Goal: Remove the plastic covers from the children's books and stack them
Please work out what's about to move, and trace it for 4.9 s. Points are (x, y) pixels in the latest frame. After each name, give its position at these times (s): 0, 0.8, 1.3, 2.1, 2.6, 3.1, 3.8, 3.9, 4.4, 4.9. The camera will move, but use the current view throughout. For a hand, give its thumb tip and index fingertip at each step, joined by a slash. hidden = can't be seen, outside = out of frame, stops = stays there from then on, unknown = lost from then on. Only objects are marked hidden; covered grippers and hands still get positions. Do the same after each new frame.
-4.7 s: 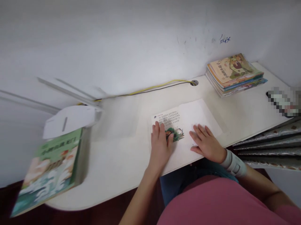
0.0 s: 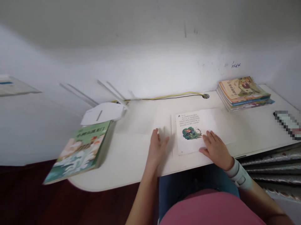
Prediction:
pink children's book: (203, 131) (207, 128) (208, 129) (211, 129) (210, 128) (205, 129) (202, 130) stops
right hand: (200, 149)/(203, 136) (191, 145)/(189, 140) (230, 138)/(228, 133) (231, 131)/(226, 122) (224, 127)/(220, 119) (186, 131)/(185, 122) (180, 132)/(176, 124) (182, 127)/(177, 119) (191, 118)/(190, 109) (191, 118)/(188, 110)

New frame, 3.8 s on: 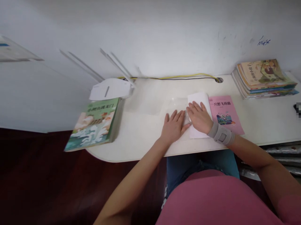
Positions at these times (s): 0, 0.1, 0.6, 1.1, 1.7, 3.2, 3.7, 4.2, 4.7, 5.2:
pink children's book: (213, 116) (212, 116) (213, 116) (213, 117) (214, 117) (212, 117) (212, 119) (209, 120) stops
left hand: (189, 124)/(184, 112) (190, 125)/(184, 112) (190, 125)/(184, 112) (191, 109)/(186, 101) (191, 108)/(186, 99) (194, 111)/(183, 97) (193, 112)/(182, 97) (187, 107)/(180, 96) (190, 109)/(180, 98) (176, 104)/(170, 95)
right hand: (191, 115)/(186, 108) (193, 110)/(188, 102) (201, 103)/(201, 93) (201, 103)/(199, 94) (200, 105)/(197, 98) (189, 107)/(185, 100) (192, 110)/(187, 106) (202, 125)/(205, 104) (195, 121)/(201, 106) (193, 121)/(200, 106)

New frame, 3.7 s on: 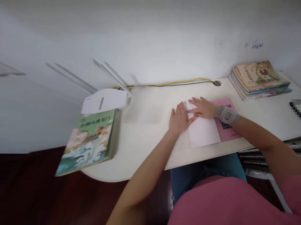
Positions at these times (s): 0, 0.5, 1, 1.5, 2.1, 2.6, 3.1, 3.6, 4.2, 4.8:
pink children's book: (215, 122) (213, 124) (211, 124) (211, 125) (211, 125) (213, 122) (217, 119) (213, 120) (212, 122) (208, 122)
clear plastic book cover: (210, 123) (208, 124) (207, 125) (207, 125) (208, 126) (211, 123) (217, 119) (213, 120) (212, 121) (208, 121)
left hand: (196, 117)/(183, 103) (190, 112)/(181, 102) (192, 114)/(181, 103) (178, 111)/(170, 102) (171, 114)/(168, 104) (181, 118)/(173, 99) (203, 105)/(185, 92) (198, 108)/(195, 108) (211, 122)/(205, 110) (197, 116)/(188, 108)
right hand: (195, 114)/(189, 111) (206, 130)/(207, 108) (199, 126)/(203, 110) (197, 127)/(202, 111) (197, 156)/(197, 136) (227, 138)/(220, 132) (234, 127)/(228, 128) (234, 117)/(228, 115) (227, 104)/(224, 98) (219, 116)/(219, 107)

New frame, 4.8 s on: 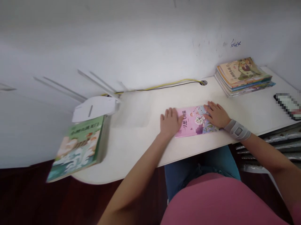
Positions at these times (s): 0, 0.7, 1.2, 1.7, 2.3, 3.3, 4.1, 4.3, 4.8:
left hand: (183, 117)/(176, 109) (195, 115)/(192, 107) (173, 114)/(170, 112) (171, 110)/(171, 110) (179, 110)/(178, 110) (178, 112)/(177, 111) (178, 112)/(176, 112) (180, 107)/(177, 111) (180, 125)/(179, 125)
right hand: (205, 114)/(206, 106) (196, 113)/(193, 108) (200, 108)/(200, 108) (200, 108)/(199, 107) (205, 104)/(202, 105) (208, 103)/(212, 102) (205, 117)/(205, 105) stops

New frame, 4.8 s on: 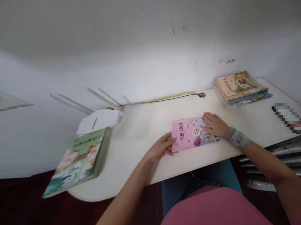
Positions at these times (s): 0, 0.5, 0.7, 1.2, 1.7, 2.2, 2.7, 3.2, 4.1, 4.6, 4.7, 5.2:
pink children's book: (195, 133) (206, 101) (227, 84) (235, 81) stops
clear plastic book cover: (195, 133) (206, 101) (227, 84) (235, 81) stops
clear plastic book cover: hidden hidden hidden hidden hidden (134, 122) (161, 114) (181, 121) (181, 129) stops
green children's book: (77, 161) (77, 161) (77, 161) (77, 161) (77, 161) (77, 161) (77, 161) (77, 161) (77, 161) (63, 157) (60, 156) (183, 123)
left hand: (178, 138)/(177, 137) (186, 115)/(184, 111) (212, 93)/(211, 90) (222, 88)/(218, 86) (218, 93)/(214, 90) (139, 125)/(138, 126) (156, 118)/(158, 115) (151, 136)/(152, 129) (111, 142)/(101, 136) unknown
right hand: (203, 129)/(202, 116) (210, 114)/(208, 113) (209, 118)/(206, 117) (207, 117)/(205, 116) (210, 116)/(207, 117) (209, 118)/(206, 117) (198, 128)/(198, 114) (218, 130)/(208, 123) (209, 125)/(205, 115) (206, 124)/(204, 114) (206, 123)/(203, 113) (205, 125)/(202, 116)

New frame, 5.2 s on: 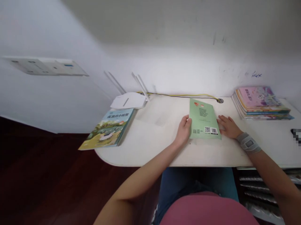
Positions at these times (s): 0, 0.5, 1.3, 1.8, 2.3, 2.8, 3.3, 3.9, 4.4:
green children's book: (204, 119) (191, 124) (185, 126) (184, 126) (195, 123) (189, 125) (188, 126) (191, 125) (191, 129)
left hand: (190, 118)/(192, 117) (177, 124)/(178, 120) (167, 130)/(170, 127) (168, 133)/(169, 126) (220, 141)/(221, 126) (209, 142)/(212, 130) (207, 140)/(212, 131) (211, 138)/(215, 129) (211, 145)/(215, 135)
right hand: (218, 130)/(216, 120) (217, 129)/(215, 121) (199, 143)/(196, 130) (199, 146)/(195, 132) (217, 134)/(218, 123) (218, 133)/(218, 125) (218, 133)/(218, 125) (221, 130)/(218, 121) (219, 131)/(218, 124)

